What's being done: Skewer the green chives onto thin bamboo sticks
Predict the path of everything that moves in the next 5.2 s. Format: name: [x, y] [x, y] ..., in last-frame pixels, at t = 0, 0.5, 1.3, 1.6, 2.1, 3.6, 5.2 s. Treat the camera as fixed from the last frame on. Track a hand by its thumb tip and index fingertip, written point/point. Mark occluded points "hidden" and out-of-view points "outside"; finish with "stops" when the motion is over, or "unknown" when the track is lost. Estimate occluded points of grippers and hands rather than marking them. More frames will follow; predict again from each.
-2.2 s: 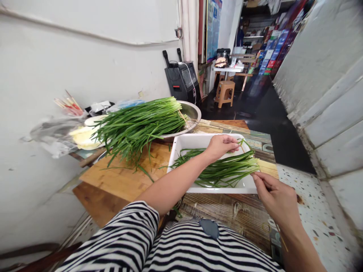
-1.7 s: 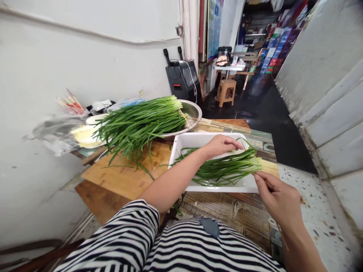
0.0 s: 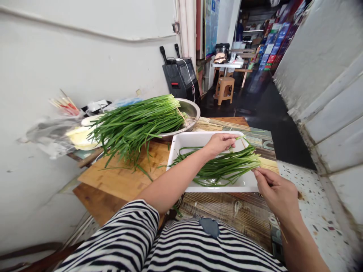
bamboo skewer threaded with green chives: [231, 164] [232, 164] [232, 164] [231, 163] [217, 175] [231, 163] [216, 175]
green chive stalk: [235, 139] [236, 139] [237, 140] [239, 147] hidden hidden hidden
green chive stalk: hidden hidden hidden hidden [223, 147] [236, 137] hidden
left hand: [236, 141]/[240, 138] [236, 141]/[240, 137] [239, 143]/[242, 138] [238, 149]/[244, 146] [222, 151]/[224, 149] [239, 141]/[239, 137] unknown
right hand: [256, 173]/[252, 170] [256, 173]/[253, 170] [257, 174]/[253, 171] [254, 176]/[251, 172] [236, 197]/[233, 192] [255, 174]/[250, 170] [239, 199]/[235, 193]

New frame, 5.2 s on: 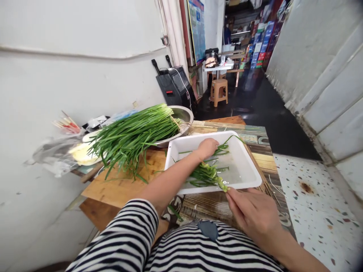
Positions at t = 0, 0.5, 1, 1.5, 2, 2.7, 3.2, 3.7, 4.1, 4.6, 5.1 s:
bamboo skewer threaded with green chives: [208, 175] [212, 173] [226, 160] [225, 161] [226, 161] [225, 161] [220, 163] [206, 176] [207, 174] [219, 163] [224, 162]
green chive stalk: hidden [221, 145] [218, 137] [224, 138] [229, 136] [230, 137] hidden hidden hidden hidden hidden
green chive stalk: hidden hidden hidden hidden hidden hidden hidden [222, 150] [220, 143] [215, 137] [224, 137]
right hand: [231, 196]/[226, 190] [237, 190]/[232, 186] [250, 167]/[247, 166] [250, 167]/[246, 165] [250, 168]/[246, 166] [250, 168]/[246, 166] [245, 174]/[242, 171] [228, 201]/[222, 195] [232, 196]/[228, 191] [244, 178]/[241, 174] [249, 172]/[246, 169]

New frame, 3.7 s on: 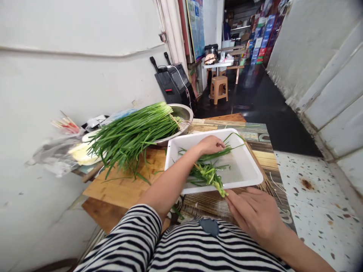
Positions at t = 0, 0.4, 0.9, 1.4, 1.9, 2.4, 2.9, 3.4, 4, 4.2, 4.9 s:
bamboo skewer threaded with green chives: [207, 175] [208, 173] [219, 162] [225, 160] [225, 160] [226, 160] [210, 170] [217, 166] [225, 159] stops
green chive stalk: [222, 148] [221, 141] [216, 135] [225, 135] [229, 134] [232, 135] hidden hidden hidden hidden hidden
left hand: [222, 151]/[226, 151] [222, 146]/[220, 149] [218, 134]/[221, 139] [227, 134]/[228, 138] [228, 135]/[232, 135] [231, 138]/[236, 137] [224, 140]/[224, 139] [226, 139]/[229, 140] [223, 137]/[226, 136] [223, 138]/[227, 137] [227, 136]/[230, 135]
right hand: [229, 200]/[223, 194] [233, 194]/[229, 190] [245, 176]/[242, 172] [250, 170]/[247, 168] [250, 170]/[247, 168] [251, 170]/[247, 168] [237, 190]/[231, 186] [242, 183]/[238, 179] [250, 169]/[248, 166] stops

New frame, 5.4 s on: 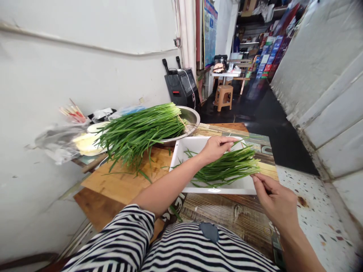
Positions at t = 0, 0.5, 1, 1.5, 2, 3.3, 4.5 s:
bamboo skewer threaded with green chives: [230, 165] [230, 166] [223, 172] [228, 174] [237, 172] [226, 168] [227, 170]
green chive stalk: hidden hidden hidden hidden [224, 152] [225, 143] [239, 151]
left hand: [233, 144]/[238, 141] [233, 145]/[240, 141] [233, 169]/[244, 153] [215, 165]/[215, 158] [224, 158]/[224, 155] [226, 143]/[230, 142] [234, 153]/[242, 152]
right hand: [255, 180]/[251, 176] [255, 180]/[251, 177] [248, 188]/[244, 183] [258, 200]/[253, 194] [267, 190]/[266, 185] [256, 176]/[252, 173] [256, 175]/[253, 172]

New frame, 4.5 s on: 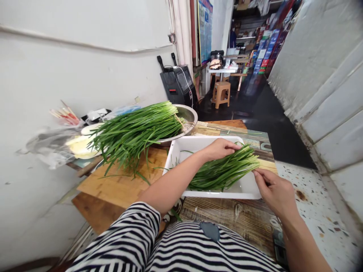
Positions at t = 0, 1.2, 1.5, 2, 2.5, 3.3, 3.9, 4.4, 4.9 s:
bamboo skewer threaded with green chives: [227, 169] [227, 168] [226, 168] [226, 168] [227, 168] [228, 168] [215, 182] [220, 174] [226, 167]
green chive stalk: hidden [228, 138] [231, 143] [232, 141] [234, 141] [237, 147] hidden hidden hidden
green chive stalk: hidden hidden hidden hidden hidden hidden [224, 152] [224, 145] [227, 138]
left hand: [234, 151]/[241, 150] [227, 142]/[232, 139] [230, 146]/[232, 147] [231, 143]/[233, 142] [236, 141]/[235, 141] [236, 148]/[240, 146] [226, 155]/[226, 153] [226, 146]/[224, 148] [229, 137]/[231, 141]
right hand: [256, 173]/[253, 170] [257, 179]/[253, 176] [256, 177]/[253, 174] [257, 178]/[254, 174] [256, 179]/[253, 175] [258, 178]/[255, 174] [238, 208]/[233, 200] [249, 195]/[244, 190] [255, 179]/[251, 176]

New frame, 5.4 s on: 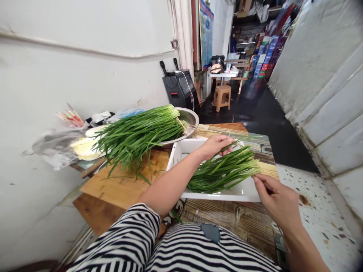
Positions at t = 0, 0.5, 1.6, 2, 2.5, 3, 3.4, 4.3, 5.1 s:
bamboo skewer threaded with green chives: [227, 170] [227, 170] [228, 169] [229, 168] [229, 168] [229, 168] [230, 168] [230, 168] [215, 185]
green chive stalk: [231, 144] [232, 140] [235, 144] [236, 143] [237, 143] [237, 142] [238, 146] [238, 143] hidden
left hand: [235, 140]/[235, 146] [233, 141]/[234, 140] [235, 145]/[238, 143] [238, 144]/[238, 144] [236, 143]/[238, 141] [237, 143]/[238, 141] [240, 147]/[241, 146] [239, 145]/[240, 144] [224, 161]/[224, 159]
right hand: [256, 180]/[253, 176] [255, 180]/[253, 176] [257, 180]/[255, 177] [257, 180]/[254, 177] [257, 180]/[254, 177] [257, 180]/[254, 178] [257, 180]/[254, 177] [257, 180]/[254, 178] [237, 213]/[230, 205]

